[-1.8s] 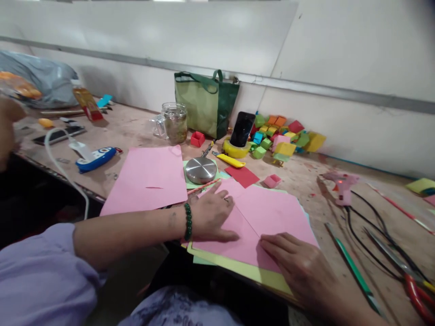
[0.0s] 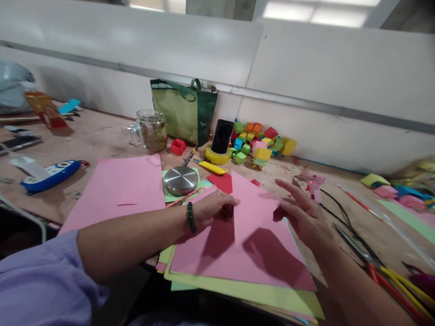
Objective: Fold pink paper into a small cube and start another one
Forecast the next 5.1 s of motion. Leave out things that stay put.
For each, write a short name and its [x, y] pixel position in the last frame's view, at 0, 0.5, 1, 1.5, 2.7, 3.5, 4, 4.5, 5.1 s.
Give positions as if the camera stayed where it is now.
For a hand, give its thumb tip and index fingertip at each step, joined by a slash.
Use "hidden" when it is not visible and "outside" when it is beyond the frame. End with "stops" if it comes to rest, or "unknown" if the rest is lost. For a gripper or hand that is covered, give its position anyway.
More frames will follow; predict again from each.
folded pink paper square: [251, 206] [270, 208] [266, 220] [279, 196] [249, 209] [252, 215] [260, 200] [263, 209] [255, 197]
left hand: [244, 204]/[234, 209] [246, 207]/[246, 204] [249, 192]/[243, 205] [247, 210]/[247, 208] [252, 200]/[243, 213] [248, 193]/[244, 206] [251, 203]/[243, 179] [270, 235]/[270, 192] [243, 188]/[239, 171]
right hand: [279, 204]/[273, 185] [288, 205]/[286, 210] [279, 212]/[281, 212] [297, 219]/[294, 212] [269, 215]/[268, 198] [278, 213]/[276, 196] [280, 206]/[286, 191] [263, 219]/[265, 193] [283, 214]/[292, 181]

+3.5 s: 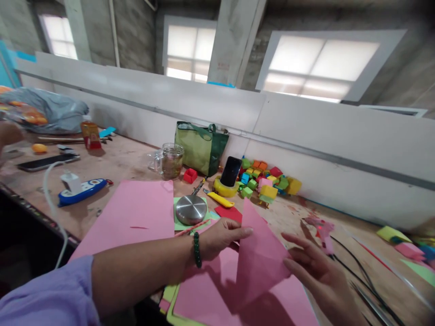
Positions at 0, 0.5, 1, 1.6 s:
folded pink paper square: [258, 255] [266, 240] [269, 249] [261, 235]
left hand: [255, 230]/[250, 243] [257, 241]/[249, 215] [277, 279]/[275, 232] [251, 225]/[246, 207]
right hand: [284, 256]/[282, 237] [286, 248]/[291, 232] [269, 260]/[271, 232] [289, 257]/[296, 224]

